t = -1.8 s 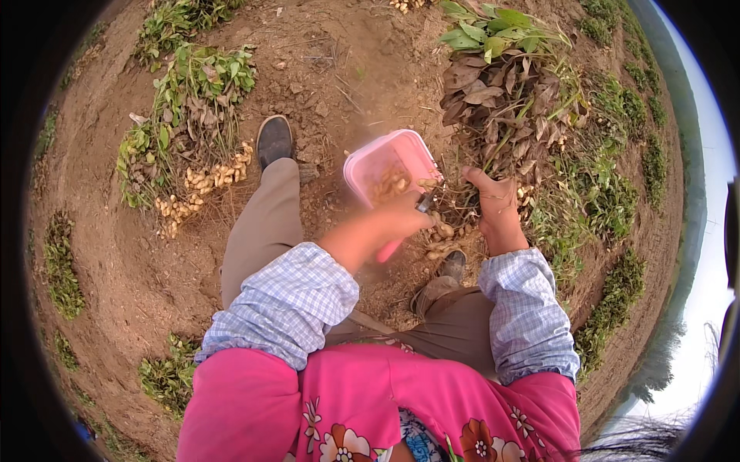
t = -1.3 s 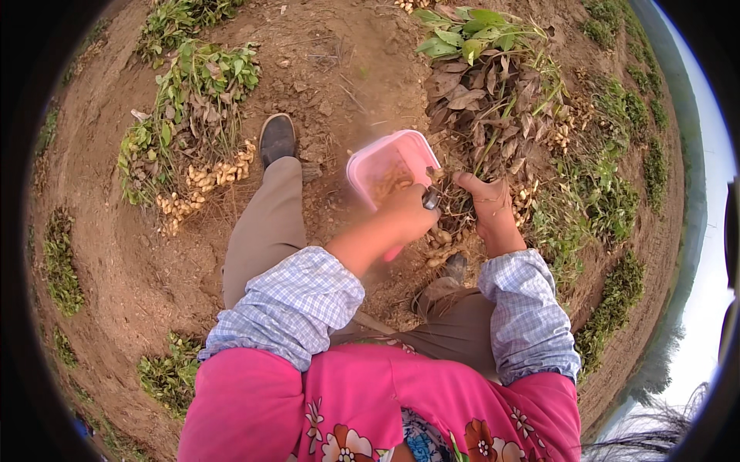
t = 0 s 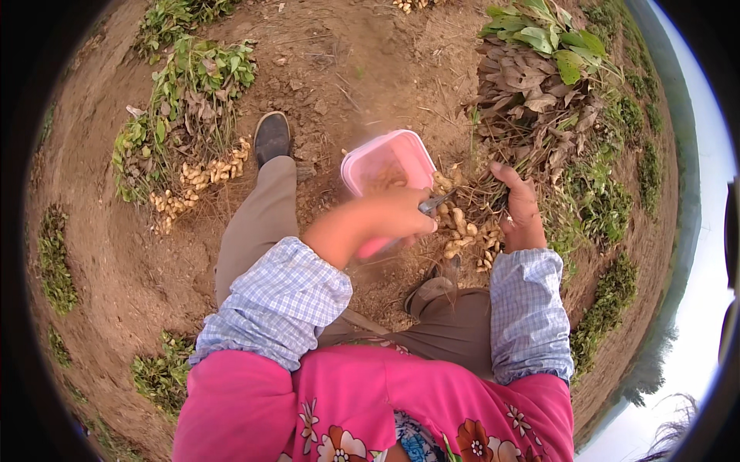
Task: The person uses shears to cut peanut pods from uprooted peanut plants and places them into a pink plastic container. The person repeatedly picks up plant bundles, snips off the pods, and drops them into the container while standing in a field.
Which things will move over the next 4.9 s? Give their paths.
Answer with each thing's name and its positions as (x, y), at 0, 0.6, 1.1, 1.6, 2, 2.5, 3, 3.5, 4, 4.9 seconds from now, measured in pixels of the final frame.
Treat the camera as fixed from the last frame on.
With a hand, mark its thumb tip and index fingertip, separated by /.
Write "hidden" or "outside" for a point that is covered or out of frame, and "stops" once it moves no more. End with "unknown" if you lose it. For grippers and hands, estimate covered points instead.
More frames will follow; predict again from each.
pink-handled metal shears: (425, 208) (425, 210) (425, 209) (429, 210) (425, 205) (422, 206) (416, 203) (422, 196) (421, 189) (417, 189)
bundle of uprooted peanut plants: (530, 121) (526, 117) (529, 121) (526, 117) (528, 114) (515, 114) (476, 107) (512, 118) (503, 124) (488, 121)
left hand: (433, 229)/(428, 221) (428, 231)/(421, 222) (430, 232)/(424, 229) (433, 230)/(425, 227) (445, 211)/(436, 214) (444, 210)/(438, 211) (429, 206)/(426, 208) (438, 199)/(436, 197) (431, 201)/(425, 197) (424, 204)/(419, 198)
right hand: (496, 166)/(492, 160) (494, 167)/(490, 160) (496, 165)/(493, 157) (491, 168)/(487, 157) (488, 165)/(486, 154) (476, 163)/(473, 157) (443, 174)/(452, 153) (474, 166)/(474, 159) (469, 169)/(466, 165) (461, 179)/(462, 167)

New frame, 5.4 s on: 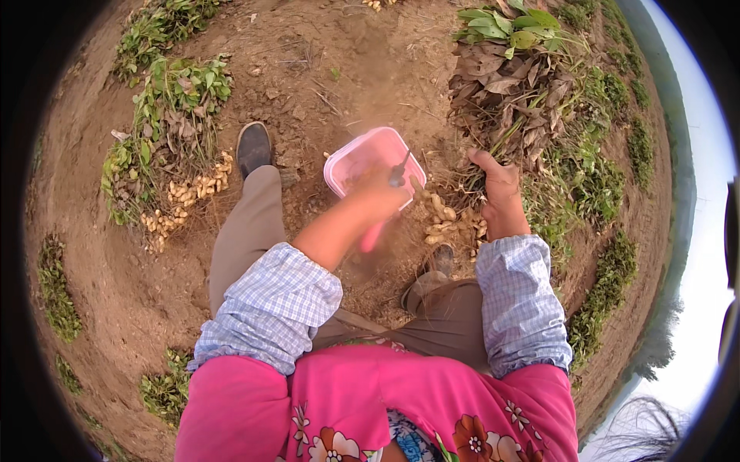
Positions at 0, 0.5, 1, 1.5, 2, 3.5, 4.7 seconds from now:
pink-handled metal shears: (397, 179) (409, 183) (422, 164) (439, 179) (401, 144) (422, 196) (410, 202)
bundle of uprooted peanut plants: (506, 110) (515, 104) (510, 117) (552, 141) (576, 157) (581, 148) (570, 131)
left hand: (406, 193)/(399, 184) (442, 204)/(427, 177) (449, 193)/(437, 146) (473, 213)/(459, 166) (436, 160)/(426, 141) (442, 208)/(436, 204) (422, 203)/(422, 208)
right hand: (473, 151)/(472, 146) (468, 138)/(470, 133) (483, 157)/(471, 143) (491, 180)/(484, 155) (529, 154)/(524, 149) (499, 148)/(506, 143) (463, 151)/(471, 139)

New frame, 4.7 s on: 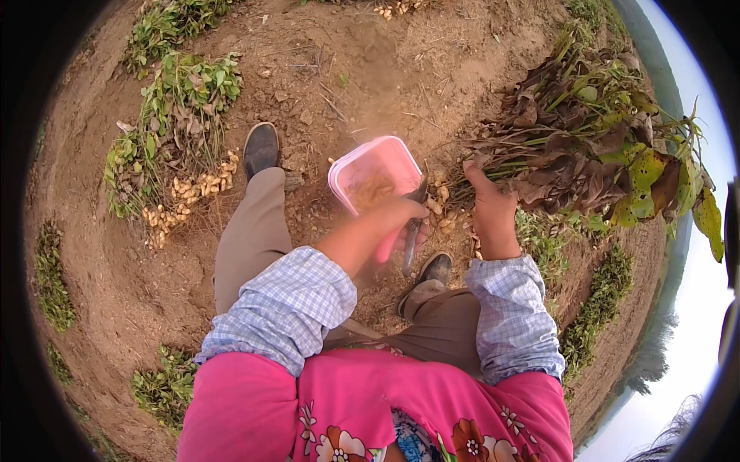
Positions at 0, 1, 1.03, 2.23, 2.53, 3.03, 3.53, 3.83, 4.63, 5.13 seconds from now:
pink-handled metal shears: (414, 211) (405, 200) (406, 198) (391, 199) (404, 188) (396, 201) (405, 198) (438, 238) (433, 215) (421, 206)
left hand: (426, 213)/(425, 217) (419, 209)/(417, 209) (420, 209)/(418, 207) (400, 210)/(391, 199) (409, 201)/(402, 168) (399, 215)/(404, 176) (431, 208)/(426, 198) (459, 251)/(449, 245) (446, 224)/(438, 213) (437, 211)/(433, 211)
right hand: (469, 164)/(476, 152) (494, 164)/(506, 161) (498, 164)/(509, 160) (496, 173)/(509, 160) (509, 165)/(513, 162) (495, 162)/(496, 159) (511, 159)/(513, 157) (512, 155)/(514, 153) (492, 156)/(497, 154) (461, 161)/(481, 151)

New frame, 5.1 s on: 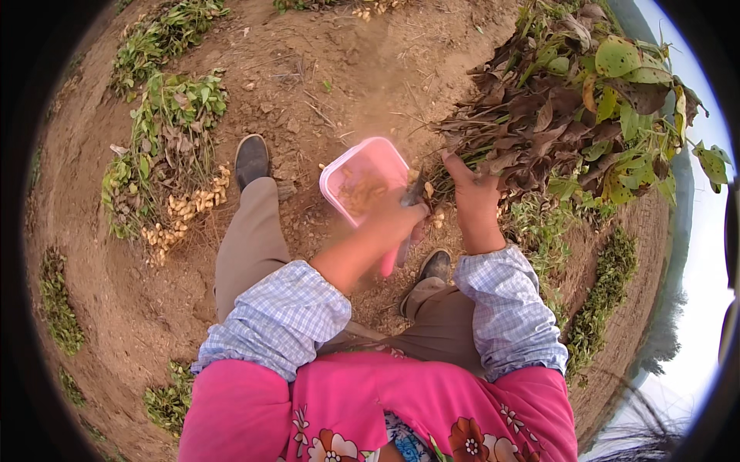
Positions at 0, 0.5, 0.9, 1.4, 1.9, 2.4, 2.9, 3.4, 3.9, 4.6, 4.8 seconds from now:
pink-handled metal shears: (409, 204) (407, 203) (403, 202) (397, 195) (428, 196) (431, 201) (410, 214) (416, 224) (417, 223) (419, 216) (417, 214)
bundle of uprooted peanut plants: (555, 121) (543, 114) (540, 109) (563, 139) (555, 127) (537, 126) (563, 137) (560, 133) (560, 128) (555, 118) (555, 110)
left hand: (426, 208)/(422, 209) (422, 206)/(418, 207) (421, 206)/(418, 206) (418, 201)/(413, 198) (449, 222)/(434, 176) (439, 215)/(435, 171) (434, 229)/(433, 218) (438, 239)/(430, 231) (428, 239)/(416, 226) (435, 226)/(424, 219) (431, 228)/(419, 224)
right hand: (445, 156)/(466, 144) (440, 156)/(455, 150) (443, 160)/(458, 152) (496, 153)/(498, 143) (500, 164)/(491, 139) (483, 158)/(483, 146) (517, 144)/(516, 141) (512, 145)/(509, 140) (500, 147)/(505, 138) (486, 147)/(496, 136) (476, 156)/(489, 142)

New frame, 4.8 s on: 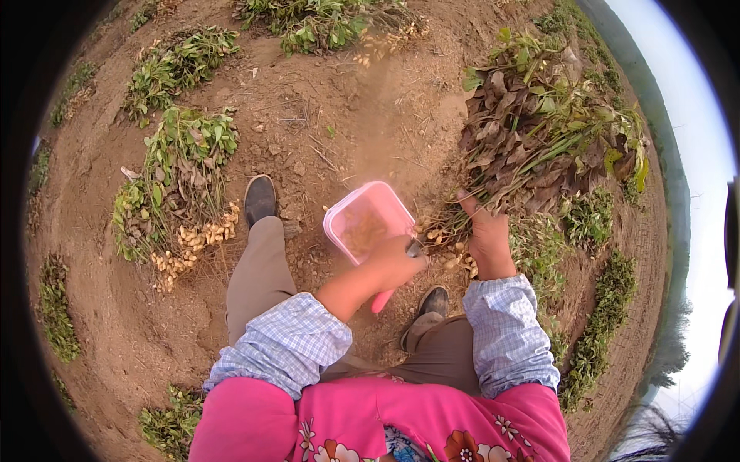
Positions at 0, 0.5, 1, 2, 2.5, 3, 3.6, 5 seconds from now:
pink-handled metal shears: (413, 249) (372, 291) (351, 325) (388, 267) (392, 242) (391, 239) (390, 238) (406, 248)
bundle of uprooted peanut plants: (532, 144) (467, 176) (512, 227) (528, 155) (519, 151) (525, 161) (510, 161) (514, 160)
left hand: (425, 262)/(415, 259) (386, 293)/(384, 286) (366, 324)/(366, 311) (405, 273)/(404, 263) (414, 249)/(411, 242) (408, 244)/(401, 247) (400, 246)/(395, 242) (416, 254)/(406, 250)
right hand: (463, 194)/(475, 180) (402, 241)/(411, 234) (402, 273)/(413, 259) (461, 199)/(459, 189) (467, 188)/(466, 182) (453, 193)/(461, 184) (449, 196)/(456, 188) (466, 187)/(470, 176)

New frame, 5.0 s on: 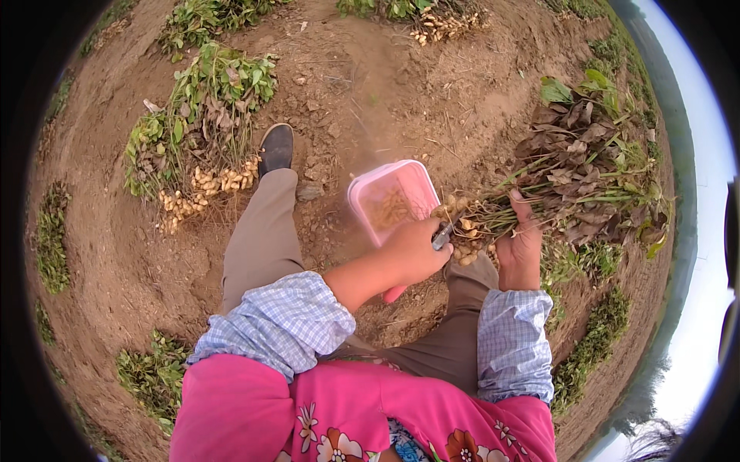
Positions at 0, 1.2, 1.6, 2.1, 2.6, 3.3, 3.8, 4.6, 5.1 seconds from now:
pink-handled metal shears: (439, 239) (433, 232) (428, 228) (419, 211) (432, 236) (435, 243) (438, 238) (437, 241) (434, 223)
left hand: (448, 248)/(438, 241) (439, 238)/(432, 224) (440, 236)/(432, 230) (436, 226)/(432, 223) (445, 252)/(436, 249) (425, 252)/(419, 234) (442, 250)/(433, 237) (440, 250)/(430, 236) (444, 232)/(447, 234)
right hand: (513, 193)/(519, 182) (491, 197)/(504, 183) (487, 192)/(498, 180) (515, 189)/(521, 180) (529, 193)/(527, 183) (514, 192)/(518, 179) (516, 190)/(522, 177) (511, 192)/(515, 180) (516, 193)/(517, 184)

